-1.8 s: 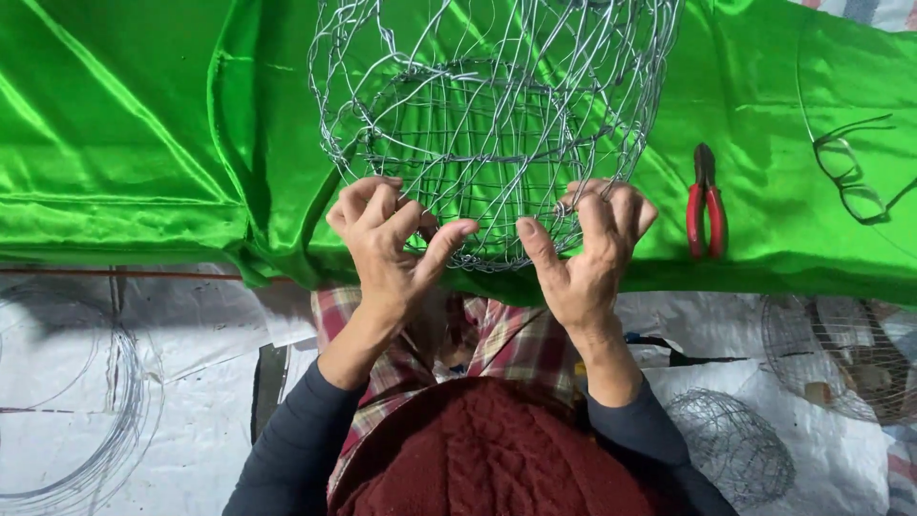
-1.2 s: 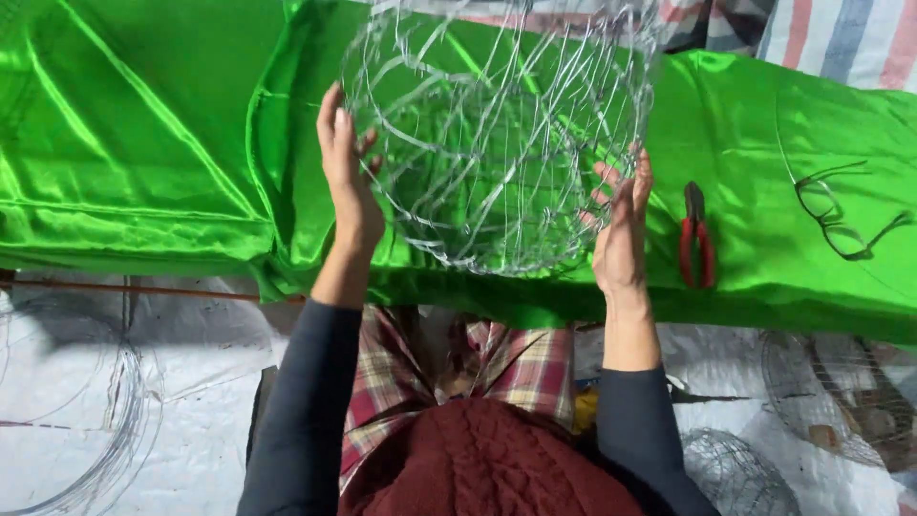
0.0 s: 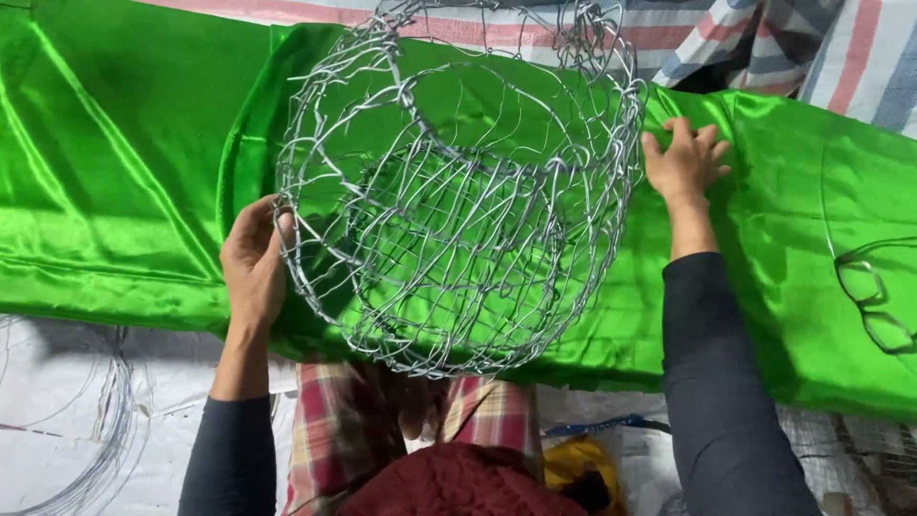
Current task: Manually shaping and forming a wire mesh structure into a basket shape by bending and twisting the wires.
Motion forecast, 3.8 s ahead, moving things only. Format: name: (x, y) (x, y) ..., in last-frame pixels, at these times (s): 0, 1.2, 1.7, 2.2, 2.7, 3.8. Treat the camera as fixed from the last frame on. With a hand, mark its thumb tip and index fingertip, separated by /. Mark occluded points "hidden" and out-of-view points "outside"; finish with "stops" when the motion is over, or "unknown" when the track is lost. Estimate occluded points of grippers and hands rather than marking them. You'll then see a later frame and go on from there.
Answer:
silver wire mesh basket: (458, 186) (441, 233) (446, 246) (437, 214) (470, 226) (476, 240)
left hand: (290, 218)/(280, 197) (431, 359)/(397, 303) (424, 372)/(402, 317) (268, 219)/(259, 169) (280, 188)/(295, 140) (443, 320)/(403, 293)
right hand: (643, 136)/(665, 128) (442, 360)/(465, 332) (441, 362)/(468, 325) (584, 274)/(601, 208) (556, 317)/(614, 260) (484, 356)/(517, 336)

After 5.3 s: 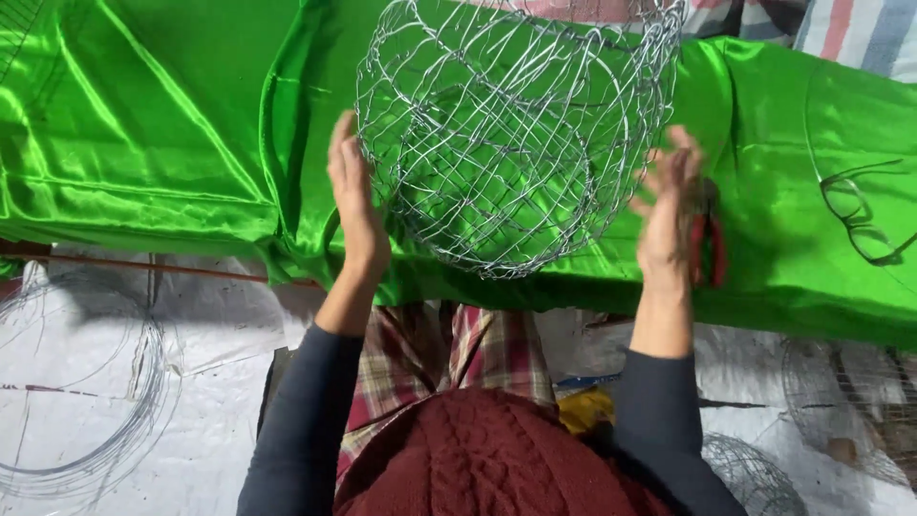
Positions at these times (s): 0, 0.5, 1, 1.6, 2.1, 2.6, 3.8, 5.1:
left hand: (358, 157)/(348, 121) (356, 85)/(375, 72) (479, 202)/(451, 182) (479, 203)/(451, 166) (517, 227)/(489, 179) (504, 225)/(499, 197) (505, 221)/(497, 199) (533, 233)/(490, 170)
right hand: (670, 168)/(677, 137) (597, 227)/(632, 185) (531, 225)/(545, 206) (527, 223)/(535, 228) (528, 227)/(540, 237) (520, 221)/(545, 245) (524, 217)/(545, 244) (559, 222)/(579, 217)

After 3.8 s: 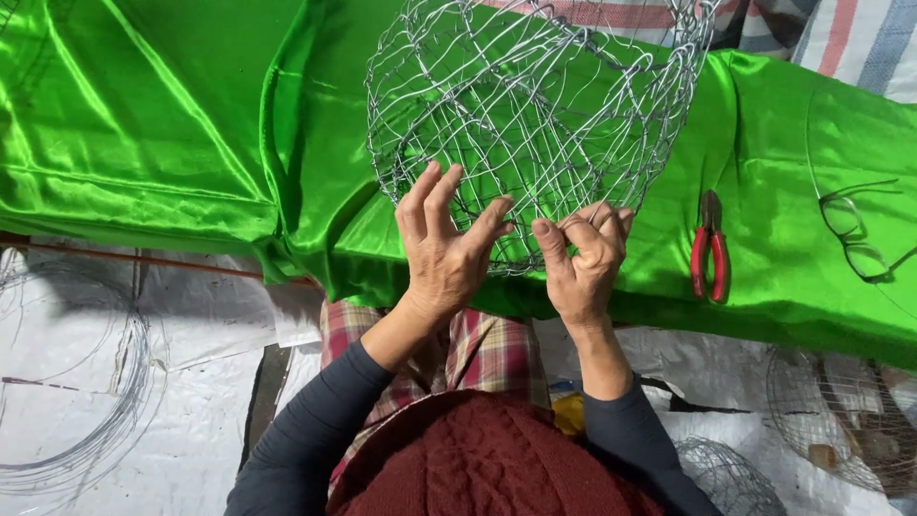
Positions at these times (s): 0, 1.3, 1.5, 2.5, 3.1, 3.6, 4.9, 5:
silver wire mesh basket: (530, 122) (526, 124) (530, 124) (532, 126) (531, 126) (538, 128) (563, 104) (568, 92)
left hand: (515, 220)/(507, 198) (544, 234)/(502, 167) (542, 237)/(505, 176) (523, 225)/(497, 201) (515, 223)/(497, 202) (512, 225)/(490, 186) (427, 161)/(403, 114) (422, 148)/(404, 109)
right hand: (535, 218)/(555, 245) (571, 223)/(592, 219) (583, 224)/(597, 226) (567, 220)/(577, 241) (556, 224)/(572, 223) (561, 230)/(590, 218) (659, 201)/(654, 181) (657, 201)/(646, 190)

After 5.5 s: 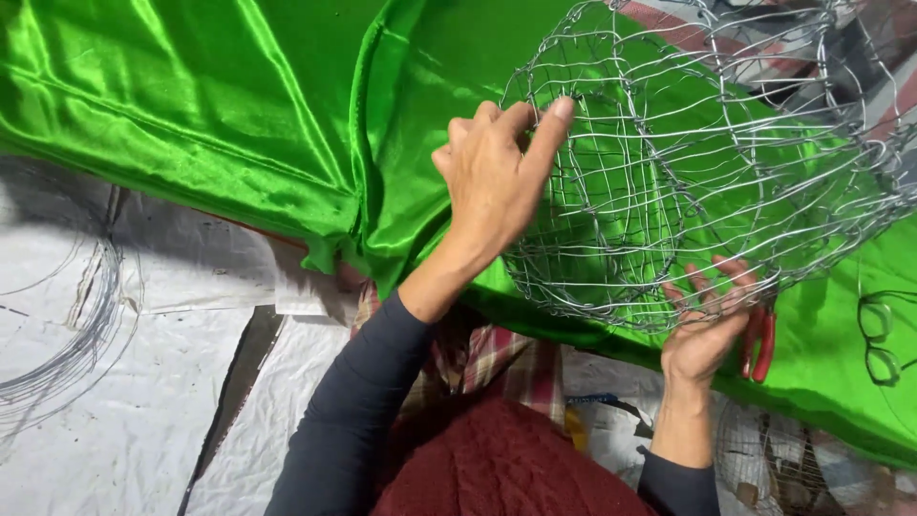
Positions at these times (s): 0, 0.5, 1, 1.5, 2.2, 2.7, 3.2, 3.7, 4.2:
silver wire mesh basket: (695, 165) (674, 175) (669, 186) (646, 181) (628, 178) (609, 179) (610, 174) (629, 176) (628, 172)
left hand: (567, 116)/(537, 150) (509, 88)/(510, 110) (525, 109)/(531, 125) (487, 108)/(480, 100) (505, 81)/(502, 67) (362, 133)/(339, 82) (297, 99)/(288, 91) (520, 186)/(502, 132) (512, 100)/(523, 63)
right hand: (747, 296)/(731, 262) (733, 307)/(736, 270) (725, 309)/(732, 278) (719, 304)/(738, 280) (699, 304)/(756, 277) (654, 315)/(681, 303) (675, 339)/(685, 331) (746, 308)/(763, 260) (715, 314)/(760, 274)

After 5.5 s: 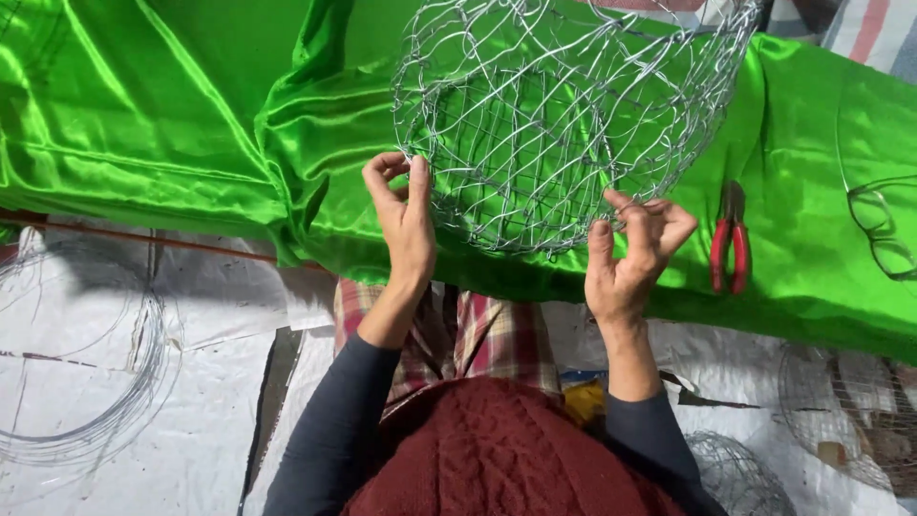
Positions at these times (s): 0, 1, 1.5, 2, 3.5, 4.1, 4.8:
silver wire mesh basket: (559, 118) (563, 109) (563, 102) (563, 107) (542, 130) (535, 115) (528, 110)
left hand: (412, 157)/(403, 153) (490, 157)/(444, 93) (490, 155)/(467, 91) (473, 145)/(470, 97) (529, 213)/(507, 209) (517, 231)/(503, 194) (490, 219)/(491, 187)
right hand: (596, 218)/(604, 198) (600, 212)/(602, 226) (599, 209)/(600, 219) (598, 212)/(599, 228) (528, 209)/(568, 225) (516, 216)/(558, 204) (515, 212)/(550, 197)

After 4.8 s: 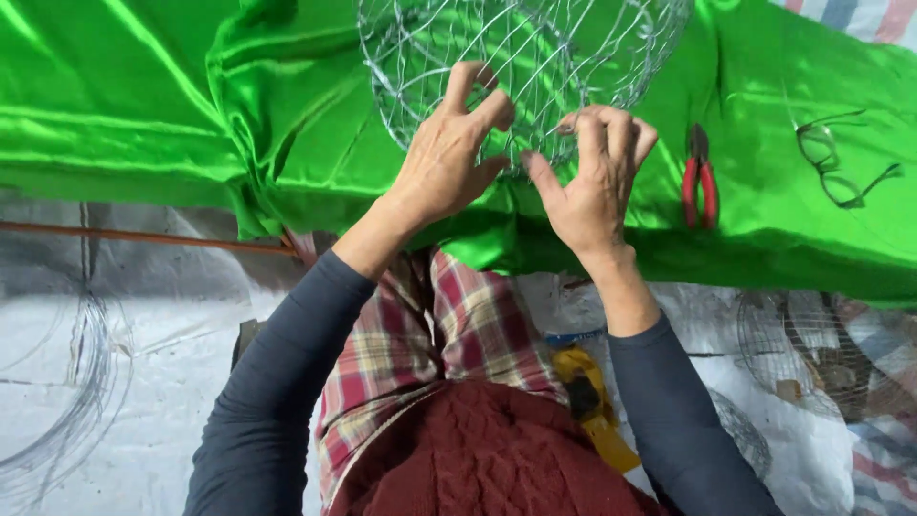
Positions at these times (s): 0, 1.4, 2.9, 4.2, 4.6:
silver wire mesh basket: (519, 60) (580, 23) (594, 48) (583, 6) (562, 3)
left hand: (495, 161)/(501, 120) (480, 103)/(460, 70) (323, 7)/outside outside (415, 67)/(385, 25)
right hand: (524, 149)/(561, 129) (700, 109)/(701, 112) (713, 140)/(691, 132) (679, 99)/(672, 103) (631, 157)/(668, 123)

